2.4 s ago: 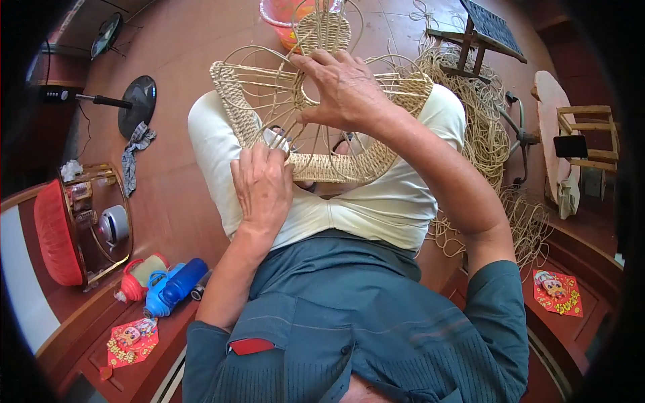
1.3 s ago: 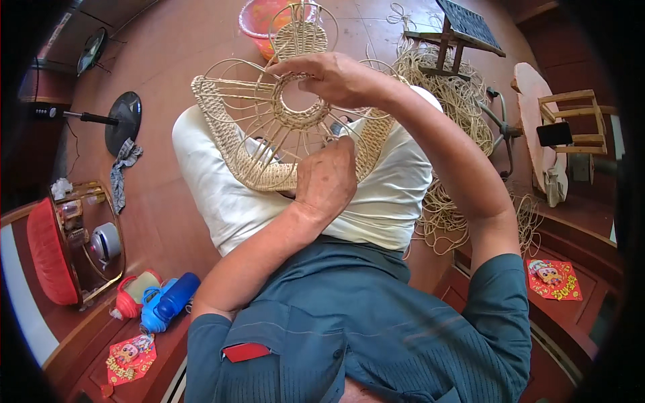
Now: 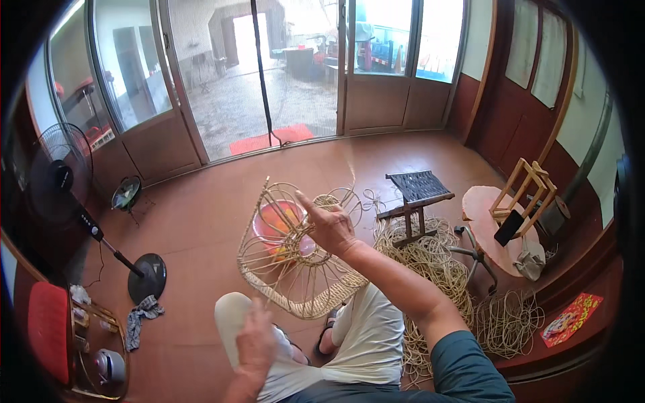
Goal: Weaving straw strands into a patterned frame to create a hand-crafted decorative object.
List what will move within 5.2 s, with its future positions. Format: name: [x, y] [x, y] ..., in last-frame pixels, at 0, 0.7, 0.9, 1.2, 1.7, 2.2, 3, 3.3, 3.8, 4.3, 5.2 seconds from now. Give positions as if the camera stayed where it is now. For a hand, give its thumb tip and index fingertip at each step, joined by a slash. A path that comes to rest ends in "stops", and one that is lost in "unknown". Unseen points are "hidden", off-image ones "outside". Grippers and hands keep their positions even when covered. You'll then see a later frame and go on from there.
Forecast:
woven straw frame: [300, 252] [316, 228] [295, 252] [298, 278] [298, 280] [299, 282] [295, 274] [293, 288] [298, 296] stops
long straw strand: [270, 287] [222, 302] [237, 293] [254, 304] [314, 328] [326, 329] [249, 267] [243, 269] [254, 284] stops
left hand: [273, 322]/[265, 304] [180, 344]/[172, 334] [230, 307]/[217, 292] [246, 319]/[241, 311] [311, 343]/[309, 344] [306, 349]/[306, 349] [229, 272]/[232, 272] [226, 272]/[230, 271] [234, 288]/[238, 287] stops
right hand: [312, 223]/[297, 194] [337, 208]/[339, 167] [315, 228]/[309, 185] [308, 253]/[307, 215] [308, 253]/[305, 224] [311, 260]/[310, 240] [302, 284]/[302, 278] [287, 306]/[291, 300] [299, 313]/[302, 305] [301, 315]/[306, 309] [310, 288]/[302, 280]

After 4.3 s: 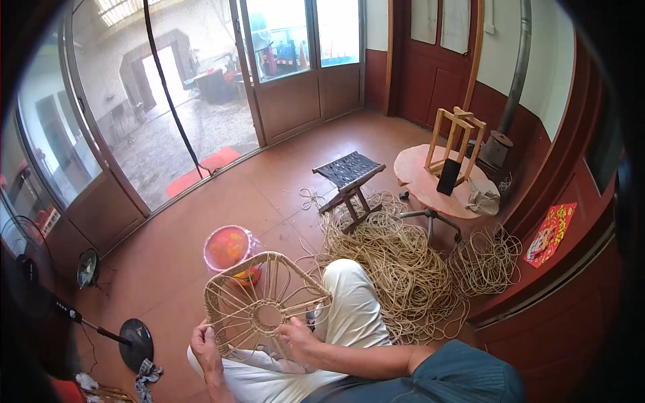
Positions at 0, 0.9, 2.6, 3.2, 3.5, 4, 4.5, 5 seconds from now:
long straw strand: [224, 318] [223, 317] [243, 281] [229, 309] [223, 284] [215, 277] [241, 323] [182, 348]
left hand: [209, 329]/[211, 326] [207, 325]/[211, 324] [244, 290]/[237, 289] [202, 305]/[203, 300] [206, 277]/[207, 274] [231, 290]/[228, 294] [235, 333]/[235, 332] [136, 365]/[139, 370]
right hand: [275, 328]/[278, 321] [270, 300]/[259, 295] [268, 305]/[255, 296] [268, 315]/[247, 306] [269, 315]/[246, 300] [268, 315]/[246, 301] [264, 314]/[251, 305] [243, 312]/[248, 305]

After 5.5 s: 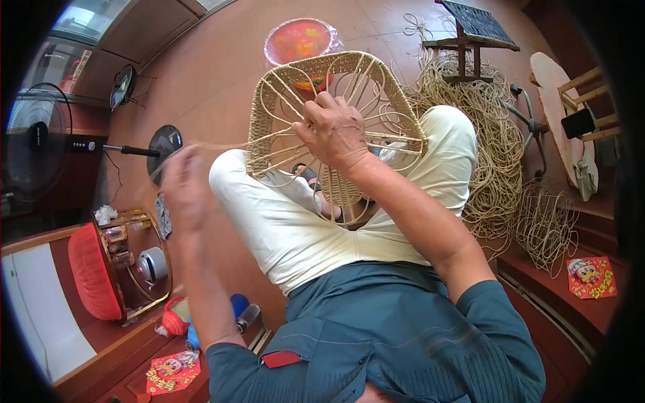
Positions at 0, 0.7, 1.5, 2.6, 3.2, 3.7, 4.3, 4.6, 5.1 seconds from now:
long straw strand: [222, 146] [279, 135] [247, 177] [224, 178] [232, 171] [228, 170] [233, 165] [232, 167] [342, 215]
left hand: [195, 164]/[194, 154] [264, 142]/[267, 132] [266, 207]/[273, 193] [273, 174]/[273, 161] [314, 192]/[318, 180] [303, 210]/[304, 200] [319, 200]/[321, 205] [349, 197]/[344, 197] [420, 246]/[423, 244]
right hand: [298, 125]/[313, 119] [300, 126]/[314, 122] [305, 145]/[297, 105] [304, 144]/[297, 101] [305, 143]/[298, 104] [319, 154]/[293, 114] [320, 143]/[297, 113] [328, 128]/[294, 111] [321, 130]/[286, 122]

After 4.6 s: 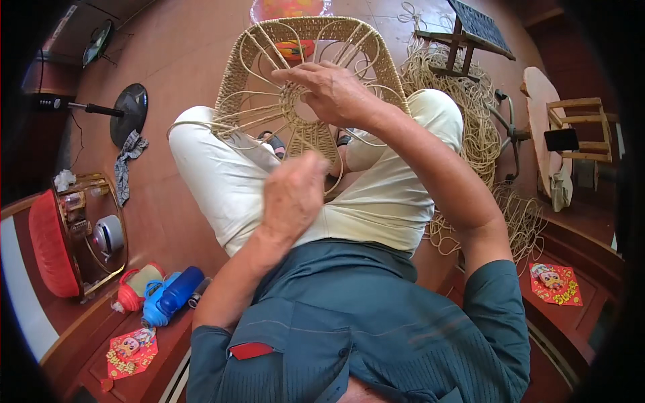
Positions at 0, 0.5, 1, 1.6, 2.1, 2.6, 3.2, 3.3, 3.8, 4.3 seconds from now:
woven straw frame: [308, 101] [308, 96] [305, 95] [340, 7] [310, 101] [306, 123] [306, 116] [306, 115] [305, 109] [307, 107]
long straw strand: [197, 124] [311, 187] [319, 198] [202, 202] [176, 141] [247, 106] [232, 91] [231, 88] [249, 51] [315, 24]
left hand: [322, 168]/[316, 168] [392, 228]/[394, 226] [393, 246]/[398, 236] [174, 163]/[180, 160] [220, 98]/[209, 83] [217, 114]/[216, 101] [199, 91]/[198, 101] [200, 86]/[197, 96] [208, 39]/[203, 48] outside
right hand: [307, 93]/[273, 71] [298, 95]/[263, 82] [283, 92]/[264, 84] outside [323, 95]/[325, 93] [322, 130]/[317, 126] [335, 147]/[340, 127] [336, 154]/[343, 131] [322, 101]/[316, 73] [321, 99]/[317, 71]

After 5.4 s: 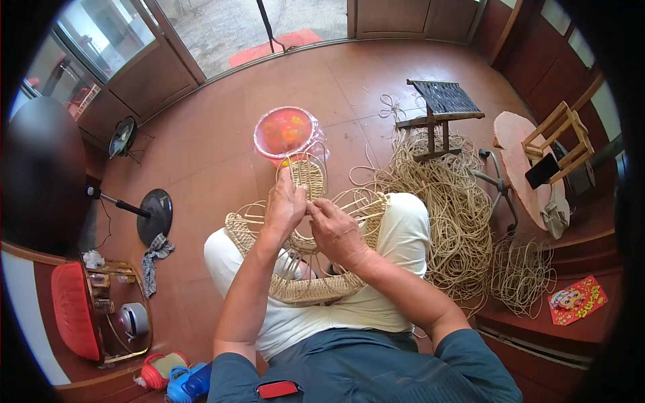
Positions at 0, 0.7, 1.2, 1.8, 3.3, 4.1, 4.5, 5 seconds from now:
long straw strand: [292, 176] [279, 207] [285, 169] [279, 189] [255, 173] [276, 194] [270, 224] [217, 193]
left hand: [302, 184]/[294, 171] [275, 218]/[266, 193] [275, 165]/[273, 164] [278, 210]/[272, 181] [217, 241]/[220, 235] [285, 196]/[282, 185] [259, 255]/[256, 235] [156, 234]/[143, 214]
right hand: [316, 221]/[309, 202] [316, 219]/[305, 201] [313, 226]/[298, 205] [312, 227]/[301, 215] [293, 220]/[298, 218] [294, 227]/[295, 221] [289, 230]/[294, 222] [299, 216]/[303, 215]

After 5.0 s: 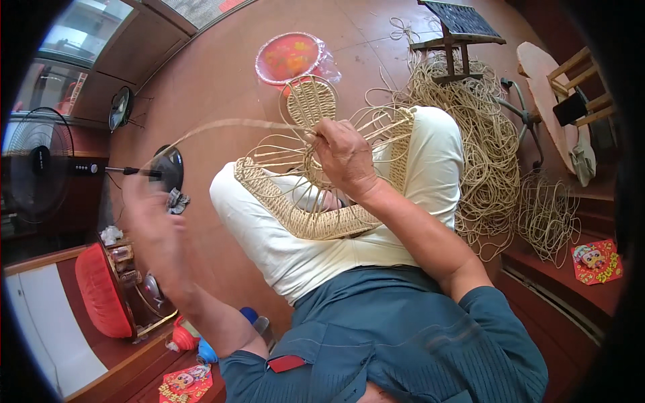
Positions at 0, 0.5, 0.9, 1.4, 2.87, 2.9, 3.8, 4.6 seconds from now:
long straw strand: [217, 124] [296, 130] [294, 104] [302, 104] [357, 102] [362, 100] [327, 84] [343, 66]
left hand: [153, 184]/[138, 167] [304, 141]/[304, 132] [310, 132]/[304, 131] [312, 138]/[313, 131] [313, 144]/[316, 131] [313, 143]/[317, 131] [325, 127]/[323, 126] [323, 138]/[321, 134]
right hand: [314, 137]/[318, 135] [319, 123]/[331, 120] [297, 105]/[300, 95] [317, 110]/[306, 98] [402, 89]/[414, 101] [413, 80]/[425, 94] [348, 99]/[341, 76] [332, 123]/[333, 87]

